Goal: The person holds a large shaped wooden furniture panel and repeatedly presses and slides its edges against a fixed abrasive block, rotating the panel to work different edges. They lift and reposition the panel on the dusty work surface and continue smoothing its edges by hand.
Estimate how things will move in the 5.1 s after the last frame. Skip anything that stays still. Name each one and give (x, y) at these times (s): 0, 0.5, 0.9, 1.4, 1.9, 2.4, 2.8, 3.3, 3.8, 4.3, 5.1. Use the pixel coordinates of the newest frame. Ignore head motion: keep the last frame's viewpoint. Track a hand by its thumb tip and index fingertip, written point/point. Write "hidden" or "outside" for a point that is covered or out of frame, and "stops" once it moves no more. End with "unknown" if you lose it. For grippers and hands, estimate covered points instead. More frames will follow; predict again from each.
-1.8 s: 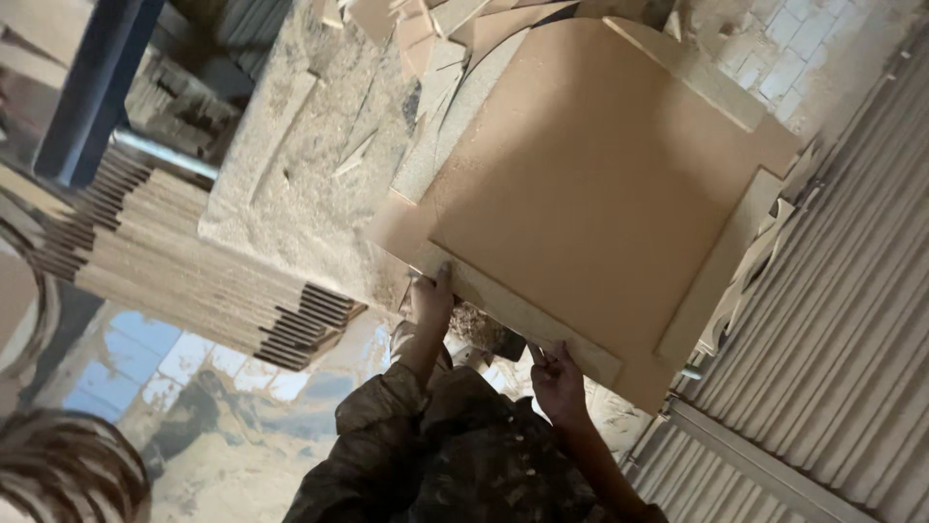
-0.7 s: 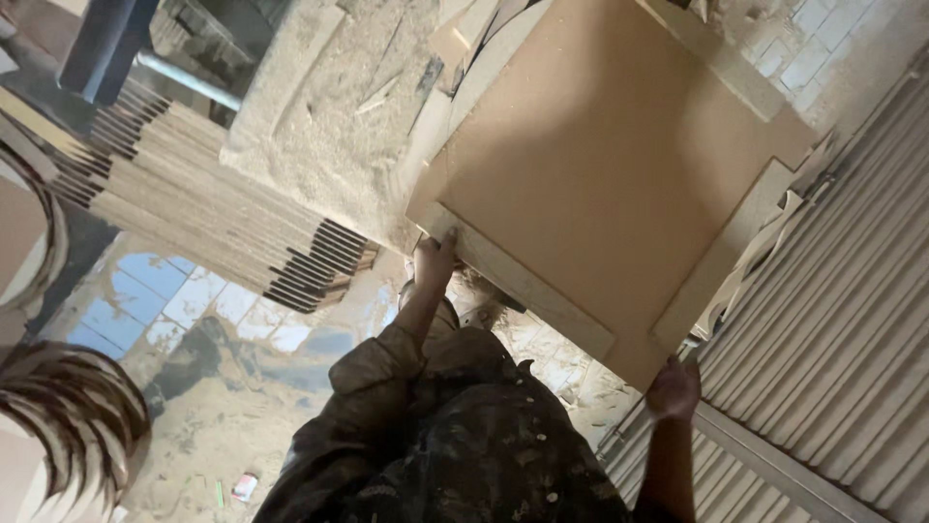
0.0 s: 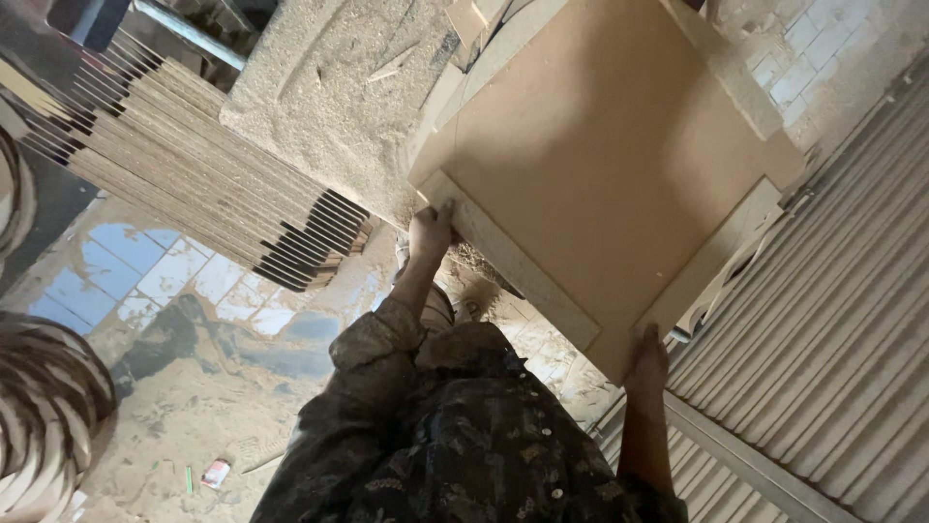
large brown wooden panel with edge strips: (602, 160) (602, 162) (599, 168) (601, 163) (637, 100) (620, 158) (610, 160) (603, 156) (606, 158) (624, 123) (611, 156)
left hand: (453, 198)/(454, 222) (449, 179)/(450, 203) (444, 167)/(444, 191) (474, 183)/(462, 202) (517, 83)/(499, 112) (476, 176)/(468, 195) (469, 159)/(460, 186) (459, 123)/(453, 145) (474, 167)/(460, 180) (498, 110)/(481, 130) (469, 138)/(457, 155)
right hand: (657, 324)/(640, 316) (640, 328)/(620, 322) (630, 335)/(611, 325) (618, 328)/(600, 315) (635, 270)/(625, 261) (618, 318)/(609, 310) (641, 297)/(637, 286) (623, 307)/(604, 300) (598, 305)/(586, 311) (604, 275)/(586, 284) (593, 310)/(590, 313)

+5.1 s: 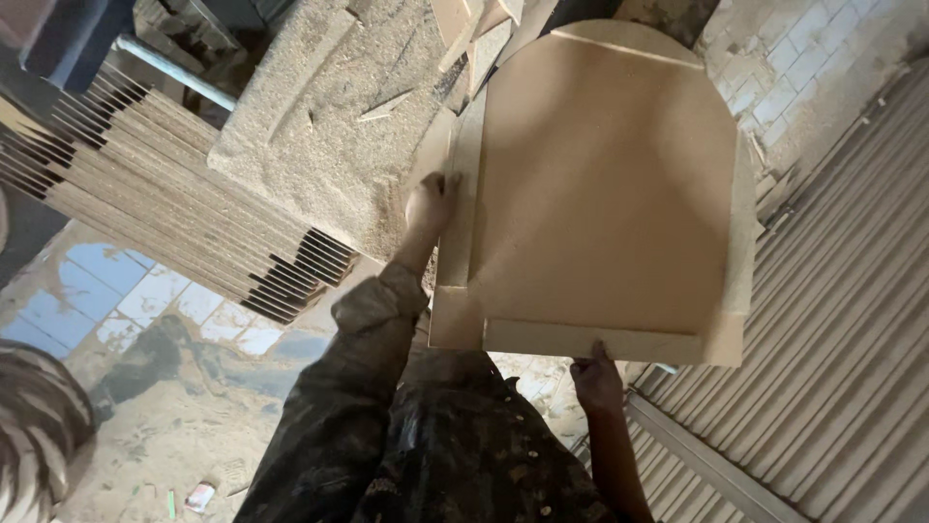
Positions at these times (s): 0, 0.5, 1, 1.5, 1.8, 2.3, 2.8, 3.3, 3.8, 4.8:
large brown wooden panel with edge strips: (602, 192) (603, 177) (595, 195) (597, 189) (597, 196) (590, 191) (581, 196) (582, 196) (650, 123) (584, 197)
left hand: (462, 174)/(450, 188) (467, 177)/(452, 192) (451, 203)/(439, 215) (435, 190)/(423, 202) (434, 162)/(425, 167) (435, 149)/(422, 162) (436, 277)/(424, 280) (444, 251)/(441, 267) (507, 127)/(503, 150) (445, 238)/(443, 256)
right hand: (584, 340)/(581, 342) (582, 319)/(574, 314) (549, 363)/(560, 331) (550, 337)/(550, 325) (561, 330)/(549, 320) (584, 354)/(578, 347) (577, 346)/(563, 347) (550, 344)/(536, 336) (598, 253)/(580, 250) (654, 340)/(637, 334)

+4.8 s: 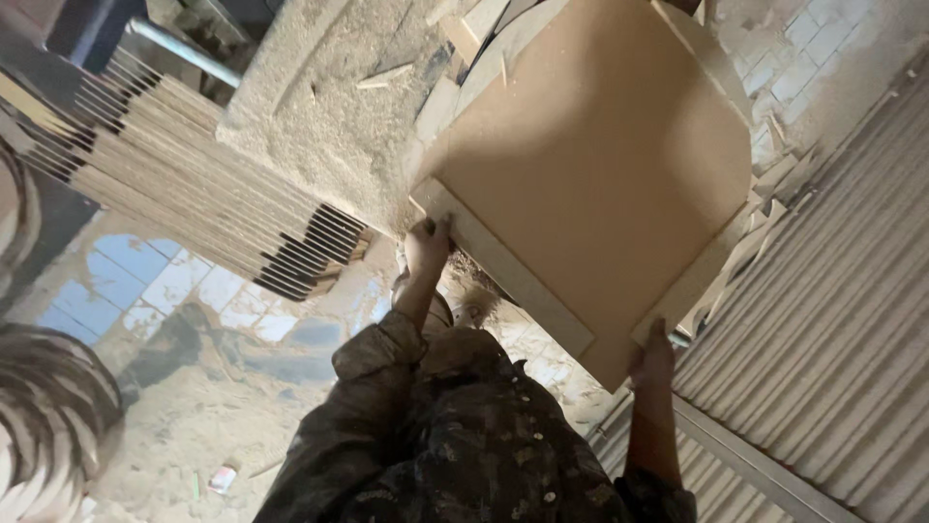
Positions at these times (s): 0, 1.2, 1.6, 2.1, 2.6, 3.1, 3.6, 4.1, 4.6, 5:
large brown wooden panel with edge strips: (588, 167) (586, 166) (610, 130) (644, 89) (600, 164) (593, 167) (598, 166) (606, 140) (614, 128) (607, 152)
left hand: (449, 212)/(448, 231) (470, 195)/(457, 195) (493, 152)/(478, 176) (526, 69)/(514, 101) (469, 164)/(462, 190) (461, 158)/(446, 185) (469, 193)/(453, 205) (479, 159)/(464, 177) (491, 136)/(480, 136) (469, 146)/(458, 167)
right hand: (665, 312)/(647, 308) (624, 324)/(608, 313) (628, 292)/(612, 281) (653, 244)/(637, 243) (629, 305)/(610, 300) (605, 321)/(594, 310) (576, 311)/(564, 303) (572, 294)/(563, 291) (581, 281)/(571, 278) (553, 308)/(546, 304)

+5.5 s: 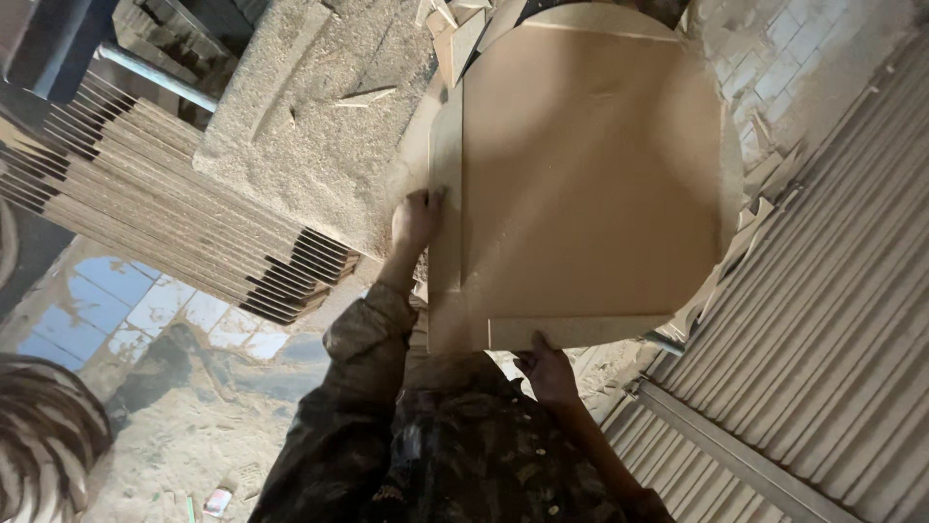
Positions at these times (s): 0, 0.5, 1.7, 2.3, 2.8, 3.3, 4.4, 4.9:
large brown wooden panel with edge strips: (588, 174) (583, 171) (580, 175) (573, 178) (579, 169) (651, 56) (579, 172) (574, 169)
left hand: (446, 181)/(435, 201) (432, 203)/(422, 216) (421, 135)/(414, 154) (440, 277)/(430, 288) (443, 243)/(442, 264) (518, 83)/(500, 105) (448, 248)/(452, 268) (444, 238)/(445, 258)
right hand: (540, 333)/(527, 334) (517, 315)/(506, 315) (523, 307)/(493, 305) (531, 305)/(515, 299) (522, 300)/(509, 291) (575, 166)/(559, 166) (688, 286)/(662, 291) (679, 294)/(657, 301)

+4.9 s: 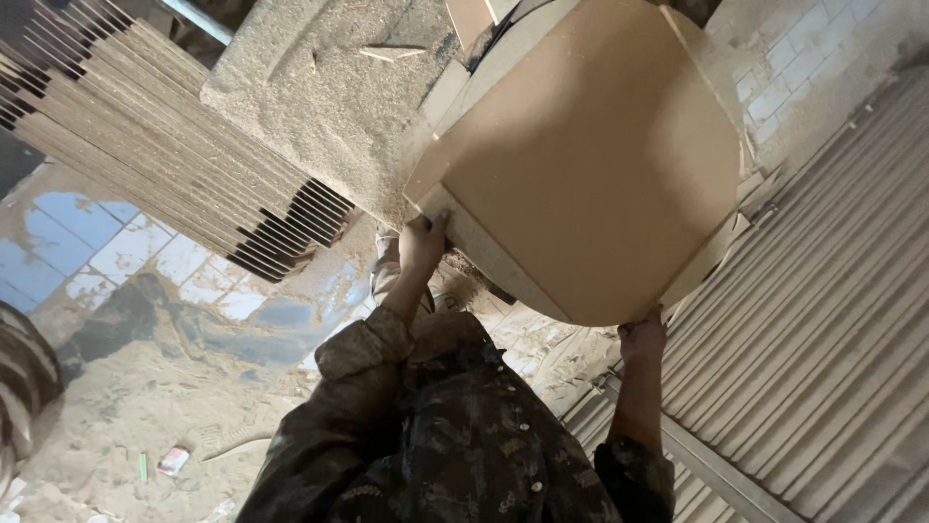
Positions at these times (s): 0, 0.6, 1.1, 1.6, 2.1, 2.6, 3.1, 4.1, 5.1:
large brown wooden panel with edge strips: (584, 157) (583, 157) (582, 154) (591, 159) (594, 154) (638, 94) (615, 122) (591, 155) (613, 123)
left hand: (448, 209)/(446, 230) (441, 166)/(436, 193) (455, 171)/(441, 190) (459, 188)/(446, 198) (467, 193)/(450, 208) (522, 95)/(497, 119) (498, 139)/(475, 148) (467, 117)/(445, 139) (498, 121)/(481, 139)
right hand: (665, 290)/(644, 295) (634, 297)/(615, 307) (621, 296)/(603, 306) (592, 304)/(581, 310) (605, 301)/(588, 307) (646, 234)/(622, 243) (636, 263)/(612, 264) (590, 300)/(572, 297) (591, 262)/(575, 261)

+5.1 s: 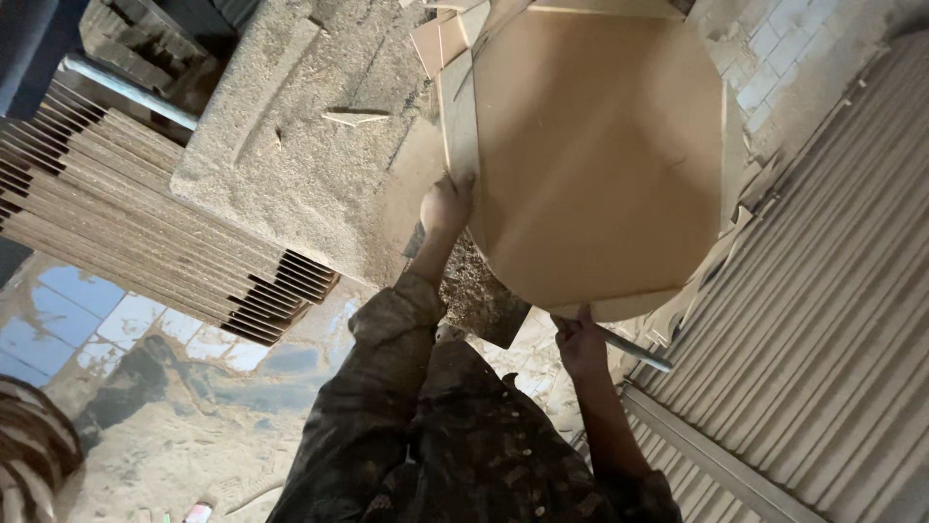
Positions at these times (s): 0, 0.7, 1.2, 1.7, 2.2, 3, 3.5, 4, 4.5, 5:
large brown wooden panel with edge strips: (592, 153) (583, 183) (578, 190) (592, 174) (580, 192) (579, 192) (580, 191) (575, 192) (599, 203) (633, 254)
left hand: (475, 165)/(461, 181) (448, 179)/(436, 199) (449, 239)/(441, 253) (459, 178)/(449, 193) (443, 219)/(437, 219) (446, 197)/(439, 214) (445, 175)/(434, 192) (443, 169)/(432, 188) (459, 190)/(449, 217) (278, 461)/(276, 475)
right hand: (586, 291)/(571, 290) (556, 328)/(543, 325) (546, 334)/(530, 331) (536, 304)/(520, 301) (528, 333)/(514, 330) (553, 332)/(542, 325) (535, 330)/(520, 322) (517, 332)/(497, 328) (568, 327)/(550, 314) (634, 302)/(622, 302)

